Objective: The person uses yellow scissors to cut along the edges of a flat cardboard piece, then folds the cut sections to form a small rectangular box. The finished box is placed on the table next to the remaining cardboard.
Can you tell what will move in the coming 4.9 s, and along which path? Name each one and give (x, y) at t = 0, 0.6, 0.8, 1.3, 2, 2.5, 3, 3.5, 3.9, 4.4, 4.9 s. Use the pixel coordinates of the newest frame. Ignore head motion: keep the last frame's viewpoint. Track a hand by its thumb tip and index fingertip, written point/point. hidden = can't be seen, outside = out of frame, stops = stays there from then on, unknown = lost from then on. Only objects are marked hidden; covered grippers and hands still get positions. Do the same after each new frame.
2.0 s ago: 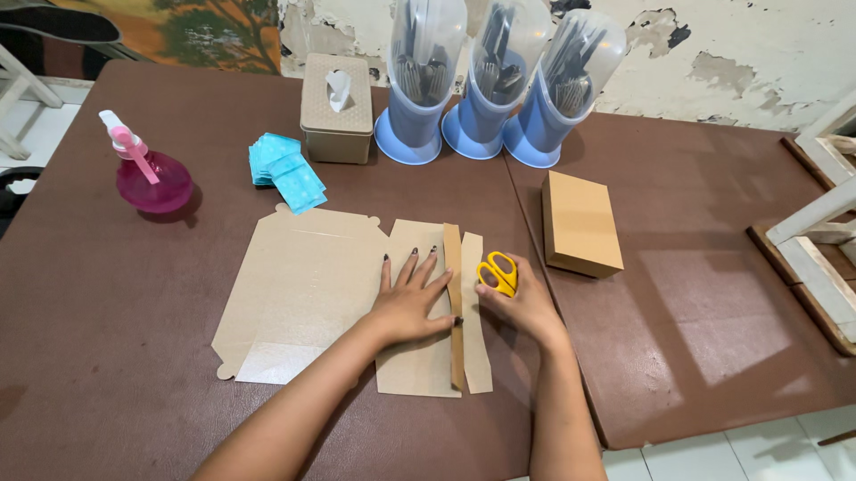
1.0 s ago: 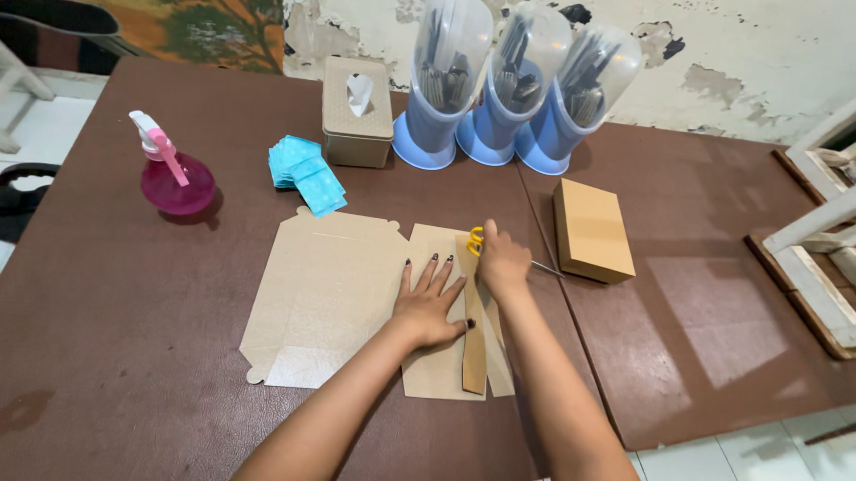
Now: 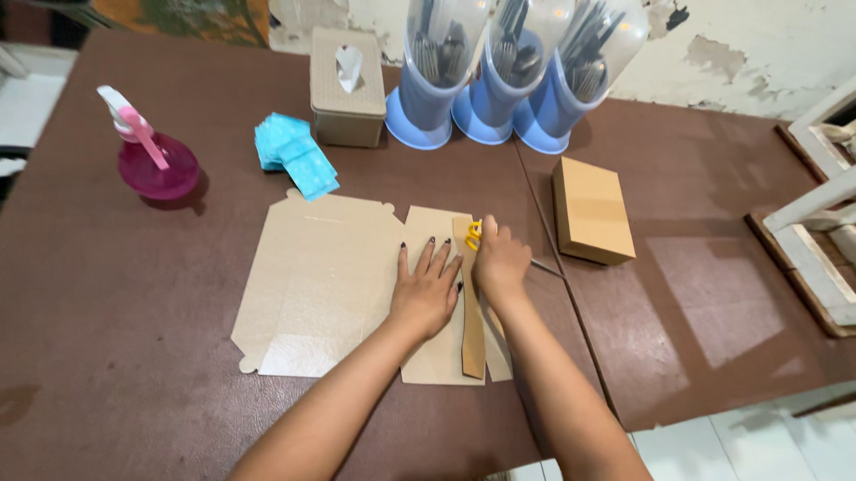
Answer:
yellow-handled scissors: (499, 247) (508, 326) (516, 366) (496, 233) (517, 365) (498, 234) (510, 334) (503, 273) (500, 262) (517, 370) (529, 317)
left hand: (454, 290)/(457, 254) (458, 291)/(460, 255) (459, 290)/(460, 255) (454, 288)/(457, 253) (458, 290)/(460, 255) (456, 289)/(459, 253) (458, 289)/(460, 255) (457, 291)/(459, 256) (454, 290)/(458, 256) (454, 295)/(459, 257) (477, 303)/(475, 260)
right hand: (486, 246)/(489, 223) (496, 324)/(495, 304) (500, 363)/(498, 345) (483, 234)/(487, 214) (501, 362)/(499, 347) (483, 234)/(488, 213) (498, 335)/(497, 314) (488, 273)/(489, 249) (483, 273)/(489, 242) (500, 369)/(500, 348) (503, 297)/(499, 307)

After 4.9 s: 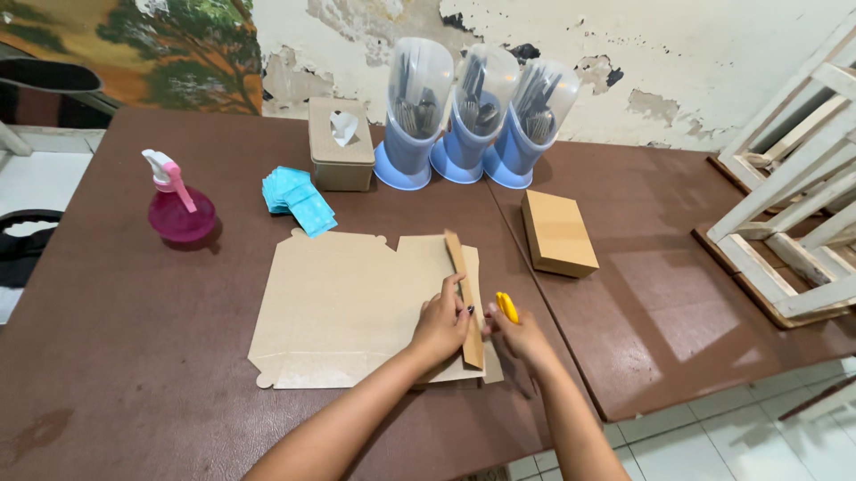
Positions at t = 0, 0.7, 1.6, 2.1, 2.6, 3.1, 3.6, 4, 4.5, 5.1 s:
yellow-handled scissors: (514, 325) (496, 293) (479, 328) (455, 261) (469, 292) (476, 344) (457, 247) (479, 344) (463, 264) (476, 340)
left hand: (466, 314)/(462, 276) (398, 270)/(404, 262) (411, 273)/(381, 239) (411, 277)/(402, 250) stops
right hand: (489, 308)/(487, 319) (491, 295)/(494, 288) (463, 328)/(461, 306) (444, 264)/(441, 242) (459, 298)/(454, 276) (466, 351)/(460, 331) (444, 256)/(444, 232) (466, 349)/(465, 332) (450, 266)/(450, 243) (464, 341)/(463, 328)

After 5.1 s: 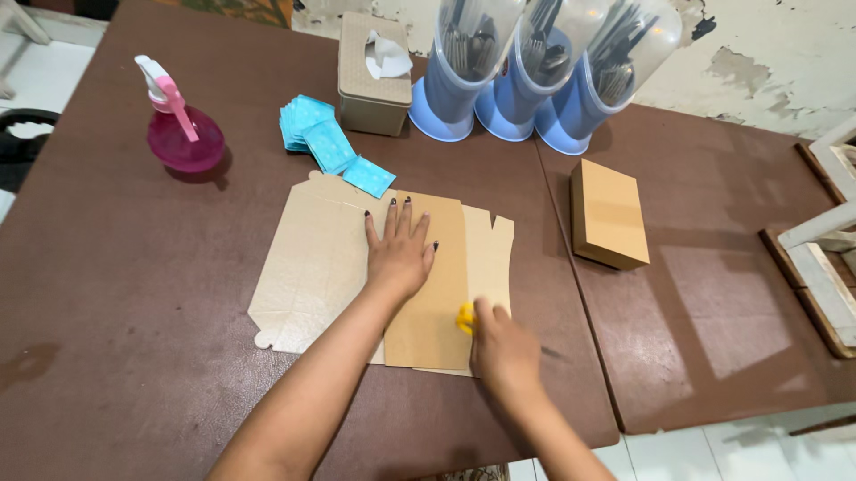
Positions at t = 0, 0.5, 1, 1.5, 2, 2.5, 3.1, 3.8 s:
yellow-handled scissors: (495, 329) (488, 253) (491, 273) (494, 316) (487, 225) (502, 362) (487, 220) (504, 332)
right hand: (481, 328)/(481, 314) (473, 253)/(474, 230) (478, 271)/(478, 252) (479, 316)/(480, 296) (474, 232)/(475, 202) (482, 357)/(483, 340) (470, 229)/(473, 201) (490, 325)/(488, 303)

